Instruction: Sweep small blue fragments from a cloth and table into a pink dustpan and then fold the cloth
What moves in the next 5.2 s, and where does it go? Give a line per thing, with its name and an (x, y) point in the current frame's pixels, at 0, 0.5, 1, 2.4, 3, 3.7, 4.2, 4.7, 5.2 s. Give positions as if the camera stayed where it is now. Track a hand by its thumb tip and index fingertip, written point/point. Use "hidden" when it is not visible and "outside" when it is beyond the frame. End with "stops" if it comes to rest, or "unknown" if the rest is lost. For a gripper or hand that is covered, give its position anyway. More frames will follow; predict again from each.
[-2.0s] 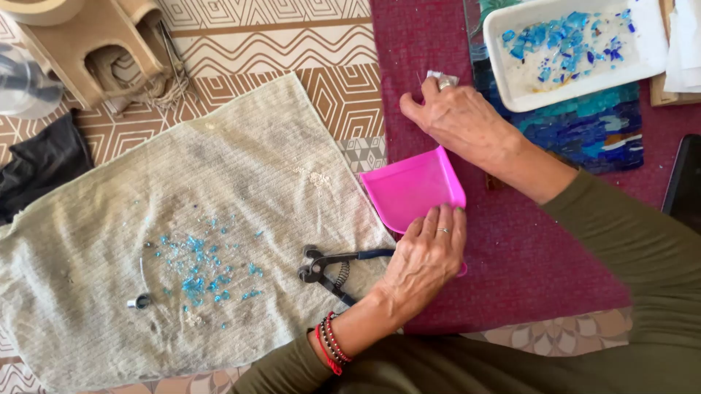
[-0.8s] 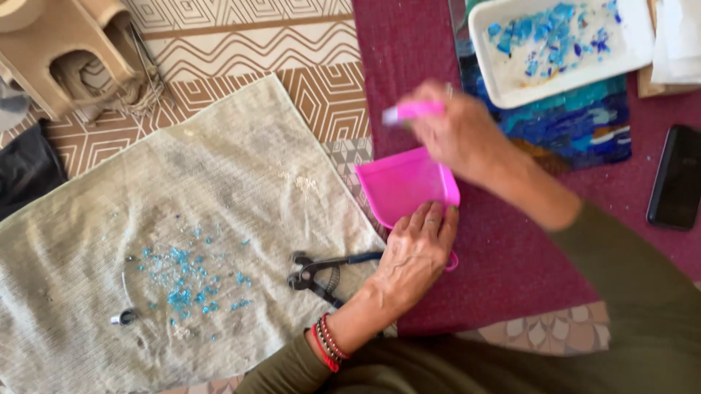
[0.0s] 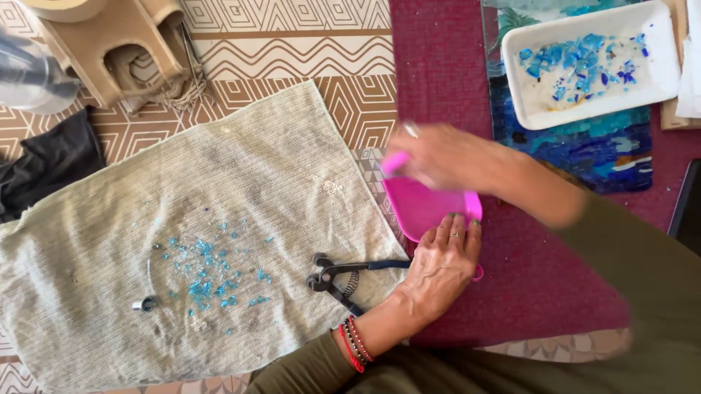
pink dustpan: (430, 206) (436, 209) (418, 255) (485, 267) (478, 258) (479, 255) (478, 254) (481, 252) (491, 256)
small pink brush with white bristles: (395, 162) (446, 110) (392, 190) (673, 234) outside (677, 230) outside (589, 223) (543, 239)
black smartphone: (689, 202) (689, 202) (689, 202) (689, 202) (689, 202) outside outside outside outside
left hand: (465, 244)/(475, 225) (464, 259)/(479, 235) (458, 296)/(465, 271) (460, 289)/(466, 286) (447, 277)/(452, 271) (450, 274)/(453, 266) (450, 274)/(454, 265) (456, 270)/(459, 264) (471, 279)/(468, 268)
right hand: (393, 174)/(388, 159) (444, 111)/(445, 111) (406, 169)/(391, 190) (665, 243)/(660, 227) outside (674, 231)/(675, 231) outside (583, 226)/(577, 220) (535, 241)/(533, 238)

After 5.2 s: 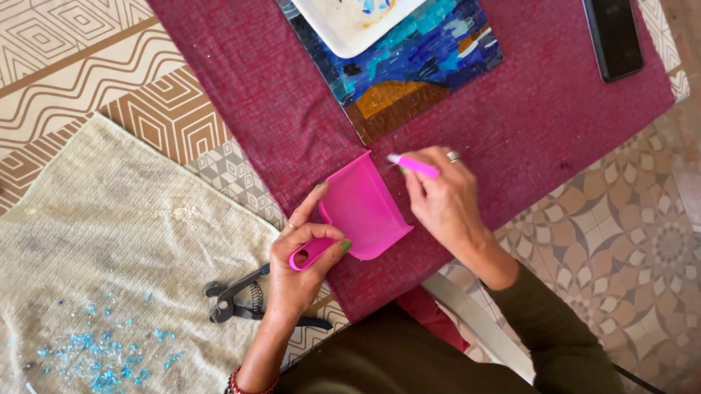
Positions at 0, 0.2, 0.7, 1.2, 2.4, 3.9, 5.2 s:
pink dustpan: (359, 211) (358, 211) (349, 213) (346, 228) (351, 228) (280, 204) (256, 216)
small pink brush with white bristles: (413, 165) (450, 112) (397, 144) (480, 161) (526, 139) (369, 148) (307, 202)
left hand: (350, 243)/(342, 234) (349, 242)/(341, 232) (340, 242)/(331, 231) (328, 256)/(325, 242) (328, 254)/(325, 244) (266, 235)/(254, 223) (243, 243)/(230, 229)
right hand: (407, 171)/(404, 170) (446, 120)/(446, 122) (395, 150)/(392, 152) (474, 171)/(479, 178) (521, 161)/(514, 147) (362, 157)/(359, 152) (306, 211)/(304, 214)

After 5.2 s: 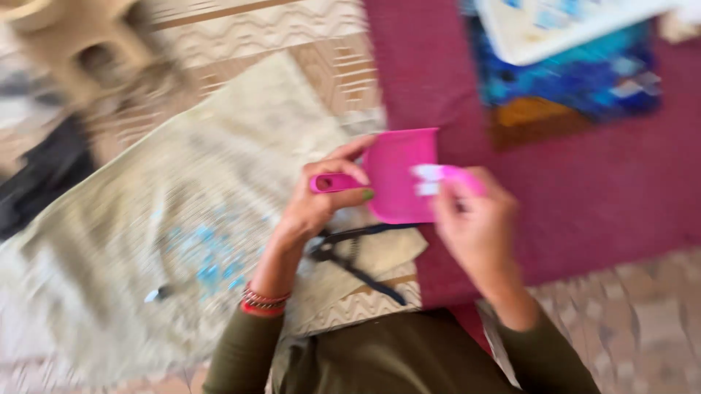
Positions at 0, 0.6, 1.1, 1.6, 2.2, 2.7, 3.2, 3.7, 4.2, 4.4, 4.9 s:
pink dustpan: (396, 176) (55, 265) (13, 284) (187, 269) (438, 250) (419, 266) (406, 266) (388, 226) (404, 255) (404, 255) (409, 273)
small pink brush with white bristles: (447, 178) (364, 249) (352, 233) (454, 200) (611, 148) (498, 246) (457, 255) (625, 159) (634, 219) (554, 245) (561, 272)
black tile nippers with blue handles: (345, 250) (333, 254) (331, 231) (286, 156) (221, 48) stops
left hand: (376, 196)/(371, 180) (57, 310)/(30, 307) (42, 314)/(40, 321) (176, 320)/(150, 305) (416, 273)/(417, 262) (399, 289)/(401, 280) (390, 290)/(390, 277) (371, 249)/(366, 235) (373, 272)/(373, 256) (377, 276)/(376, 262) (381, 292)/(382, 277)
right hand: (443, 186)/(440, 189) (354, 297)/(359, 241) (365, 252)/(349, 221) unknown

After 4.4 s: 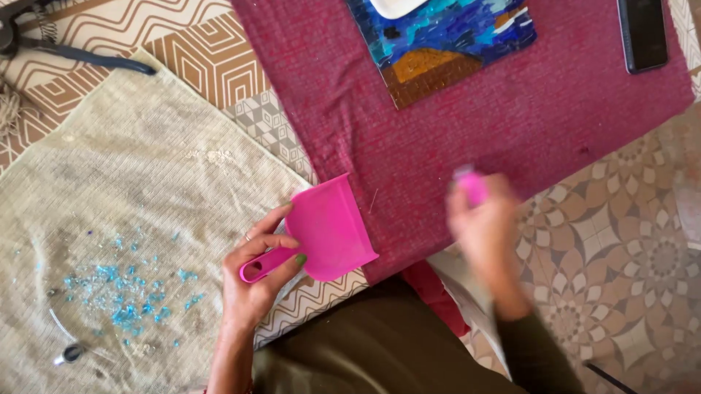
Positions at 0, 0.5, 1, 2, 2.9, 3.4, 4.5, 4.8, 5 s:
pink dustpan: (326, 231) (336, 248) (357, 255) outside (302, 254) (299, 255) (145, 6) outside outside
small pink brush with white bristles: (470, 184) (478, 207) (415, 244) (376, 211) (401, 115) (406, 198) outside outside outside
left hand: (303, 260)/(298, 245) (311, 275)/(309, 259) (331, 280)/(328, 266) outside (285, 282)/(284, 269) (286, 279)/(286, 266) (169, 74)/(140, 49) (258, 35)/(254, 27) (250, 25)/(245, 17)
right hand: (463, 183)/(466, 195) (468, 206)/(468, 211) (407, 247)/(399, 242) (364, 210)/(369, 208) (398, 119)/(397, 113) (398, 205)/(395, 197) outside outside outside

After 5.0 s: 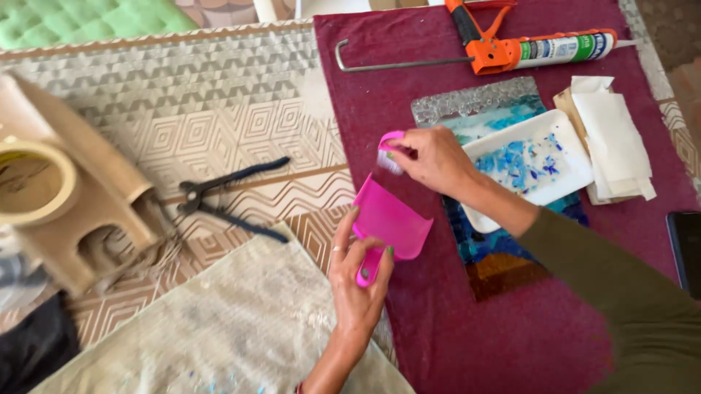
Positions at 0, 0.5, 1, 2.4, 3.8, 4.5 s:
pink dustpan: (389, 222) (391, 218) (390, 218) (378, 199) (382, 230) (382, 236)
small pink brush with white bristles: (390, 150) (416, 135) (435, 144) (356, 93) (419, 151) (388, 173)
left hand: (386, 251)/(384, 244) (387, 249)/(385, 243) (383, 251)/(382, 244) (382, 232)/(377, 227) (381, 270)/(378, 267) (386, 275)/(381, 280)
right hand: (392, 142)/(389, 140) (409, 149)/(416, 150) (423, 159)/(425, 155) (361, 103)/(347, 96) (421, 175)/(413, 169) (399, 179)/(397, 182)

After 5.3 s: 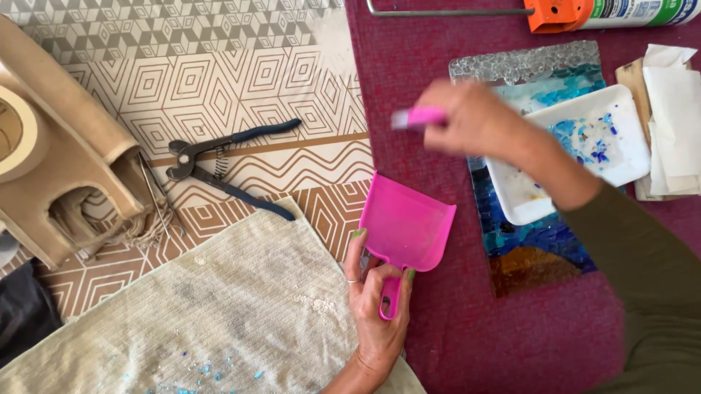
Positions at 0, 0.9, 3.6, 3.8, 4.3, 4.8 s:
pink dustpan: (404, 227) (407, 227) (433, 194) (523, 96) outside outside
small pink brush with white bristles: (418, 117) (458, 32) hidden outside outside outside
orange caulking gun with sealant tube: (575, 11) (575, 11) hidden (697, 43) outside (690, 38)
left hand: (406, 270)/(401, 277) (408, 270)/(401, 277) (425, 252)/(422, 249) (490, 148)/(482, 143) (478, 21)/(480, 5) (469, 16)/outside
right hand: (431, 133)/(424, 136) (456, 49)/(460, 51) unknown

